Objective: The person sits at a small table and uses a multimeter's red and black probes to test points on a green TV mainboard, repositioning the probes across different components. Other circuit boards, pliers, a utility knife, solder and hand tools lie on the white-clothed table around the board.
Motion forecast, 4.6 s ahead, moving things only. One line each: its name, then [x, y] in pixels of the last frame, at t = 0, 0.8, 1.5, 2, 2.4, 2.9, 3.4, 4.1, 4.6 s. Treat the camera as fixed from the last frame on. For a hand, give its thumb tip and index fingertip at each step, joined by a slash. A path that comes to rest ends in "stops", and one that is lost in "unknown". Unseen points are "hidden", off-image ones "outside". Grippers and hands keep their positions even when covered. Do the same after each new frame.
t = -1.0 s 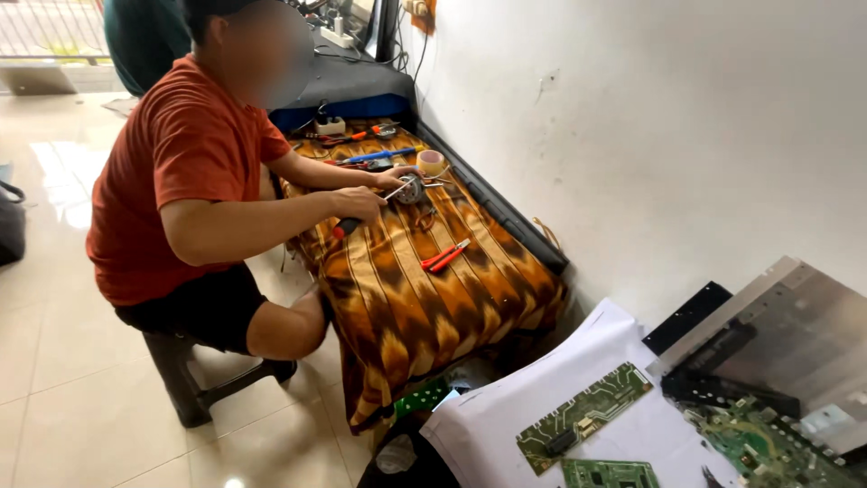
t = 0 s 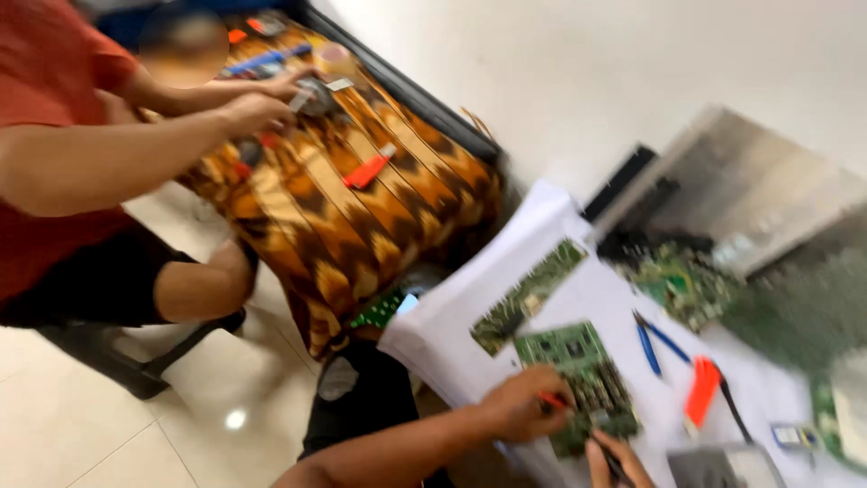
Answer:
left hand: [565, 412]/[568, 408] [576, 415]/[574, 408] [587, 414]/[585, 407] [581, 410]/[577, 405] stops

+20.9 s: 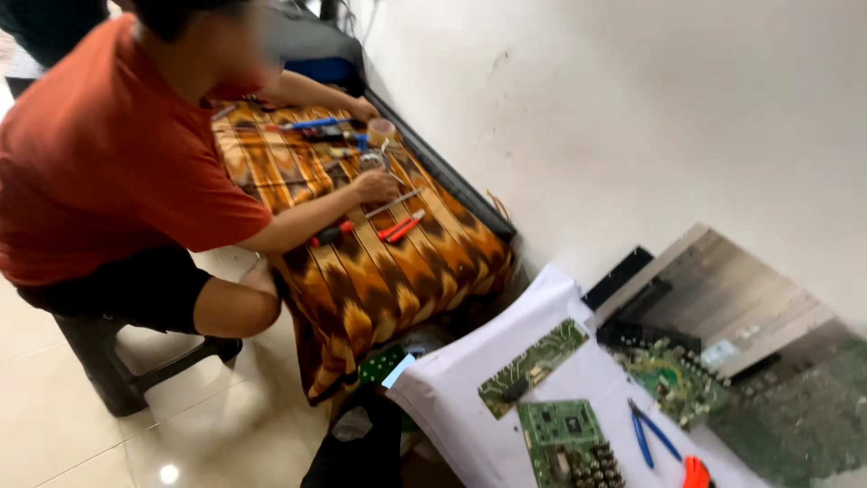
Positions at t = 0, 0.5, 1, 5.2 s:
left hand: [519, 243]/[529, 255] [443, 216]/[443, 225] outside [460, 188]/[486, 173]

